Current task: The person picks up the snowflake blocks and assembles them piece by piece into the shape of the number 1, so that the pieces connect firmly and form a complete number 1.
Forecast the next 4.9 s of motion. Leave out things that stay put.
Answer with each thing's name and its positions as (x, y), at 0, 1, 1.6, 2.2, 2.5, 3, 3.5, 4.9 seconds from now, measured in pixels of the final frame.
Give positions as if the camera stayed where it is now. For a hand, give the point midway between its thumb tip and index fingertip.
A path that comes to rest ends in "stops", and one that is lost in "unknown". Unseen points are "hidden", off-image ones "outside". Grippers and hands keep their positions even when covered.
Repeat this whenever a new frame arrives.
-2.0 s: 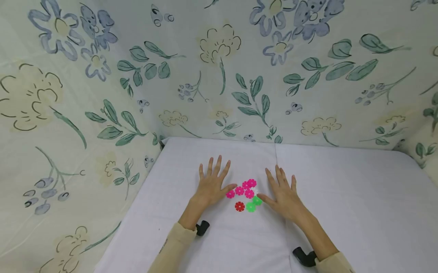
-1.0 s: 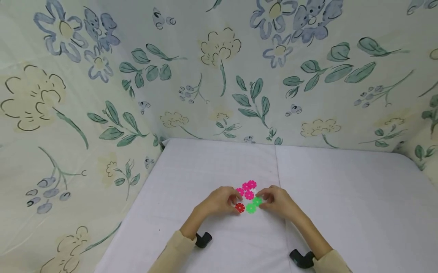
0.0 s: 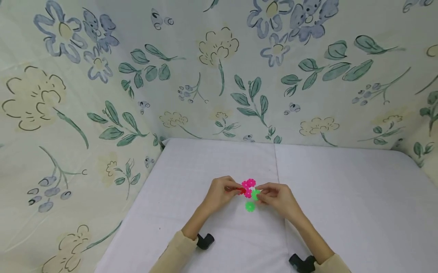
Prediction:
green snowflake block: (255, 194) (252, 187) (252, 186) (245, 186) (242, 184) (240, 185) (239, 185) (245, 186)
green snowflake block: (250, 206) (250, 206) (250, 206) (250, 206) (250, 206) (249, 207) (250, 207) (253, 184)
right hand: (261, 195) (258, 188) (258, 185) (258, 193) (253, 205) (254, 207) (257, 208) (258, 185)

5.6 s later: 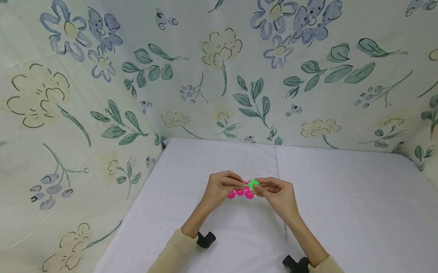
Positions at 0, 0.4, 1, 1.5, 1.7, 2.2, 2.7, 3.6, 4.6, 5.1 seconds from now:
red snowflake block: hidden hidden hidden (234, 185) (232, 185) (225, 186) (224, 187) (224, 186) (228, 184) (229, 184)
green snowflake block: (246, 184) (246, 185) (246, 186) (241, 186) (239, 186) (232, 187) (231, 188) (231, 188) (235, 184) (236, 185)
green snowflake block: (253, 184) (253, 185) (253, 186) (248, 184) (246, 185) (239, 187) (238, 189) (238, 189) (243, 186) (244, 186)
pink snowflake block: (249, 194) (249, 194) (249, 194) (249, 194) (249, 194) (249, 194) (249, 194) (253, 194) (252, 184) (252, 184)
right hand: (259, 185) (259, 185) (259, 186) (255, 185) (254, 185) (258, 189) (255, 192) (257, 195) (259, 186) (258, 185)

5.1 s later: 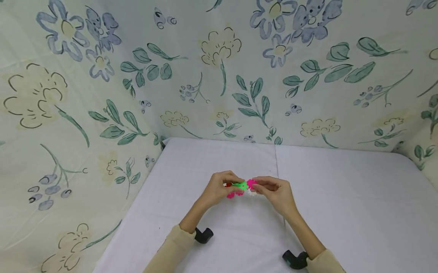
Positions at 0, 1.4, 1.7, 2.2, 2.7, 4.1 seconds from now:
green snowflake block: (235, 185) (232, 185) (231, 185) (224, 183) (221, 184) (224, 187)
green snowflake block: (243, 186) (237, 184) (235, 184) (230, 183) (228, 184) (231, 188)
pink snowflake block: (251, 184) (247, 185) (247, 185) (241, 184) (238, 185) (240, 188)

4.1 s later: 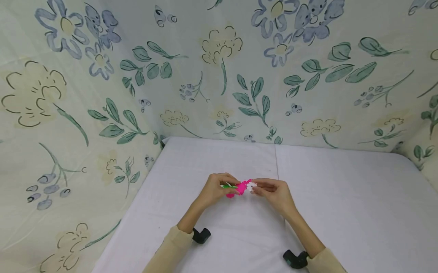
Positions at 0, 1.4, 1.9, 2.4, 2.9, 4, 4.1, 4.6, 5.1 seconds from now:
green snowflake block: (231, 187) (235, 190) (236, 188) (232, 187) (222, 184) (220, 187) (220, 187) (223, 186) (226, 186)
pink snowflake block: (241, 188) (245, 192) (244, 188) (239, 188) (230, 184) (229, 187) (229, 188) (230, 188) (233, 187)
white snowflake block: (250, 187) (251, 192) (250, 190) (246, 190) (238, 185) (235, 187) (236, 188) (237, 188) (240, 188)
pink snowflake block: (251, 182) (251, 182) (251, 182) (251, 182) (251, 182) (252, 190) (253, 191) (258, 192) (258, 189)

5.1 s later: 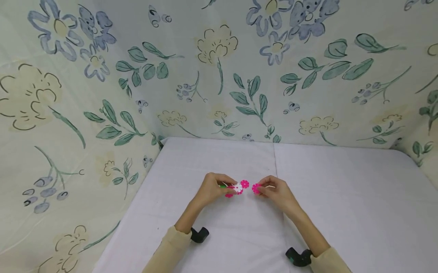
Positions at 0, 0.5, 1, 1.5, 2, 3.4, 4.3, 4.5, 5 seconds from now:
red snowflake block: hidden hidden hidden hidden hidden (204, 188) (194, 190) hidden hidden
pink snowflake block: (231, 187) (235, 185) (236, 186) (235, 186) (236, 189) (227, 187) (217, 184) stops
white snowflake block: (238, 187) (242, 186) (242, 187) (242, 188) (243, 193) (234, 188) (224, 185) stops
pink snowflake block: (256, 188) (253, 186) (250, 186) (248, 187) (249, 192) (240, 190) (232, 186) stops
right hand: (262, 187) (259, 184) (256, 186) (255, 188) (254, 191) (248, 187) (251, 182) (249, 182) (249, 186)

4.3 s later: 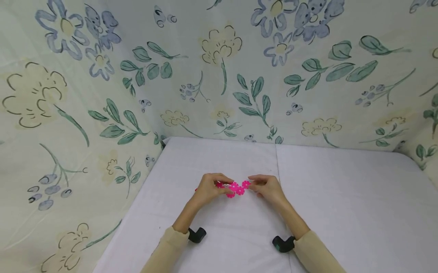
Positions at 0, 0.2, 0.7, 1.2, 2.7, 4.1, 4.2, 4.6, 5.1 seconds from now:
white snowflake block: (227, 186) (227, 186) (229, 187) (229, 186) (233, 185) (233, 186) (231, 186) (226, 185) (216, 182)
pink snowflake block: (234, 187) (234, 187) (236, 188) (236, 188) (241, 187) (240, 188) (238, 188) (234, 186) (224, 183)
pink snowflake block: (246, 184) (246, 184) (247, 186) (253, 185) (249, 186) (246, 188) (244, 188) (241, 188) (231, 184)
left hand: (238, 188) (238, 188) (239, 189) (239, 189) (246, 188) (247, 189) (247, 189) (244, 189) (234, 185)

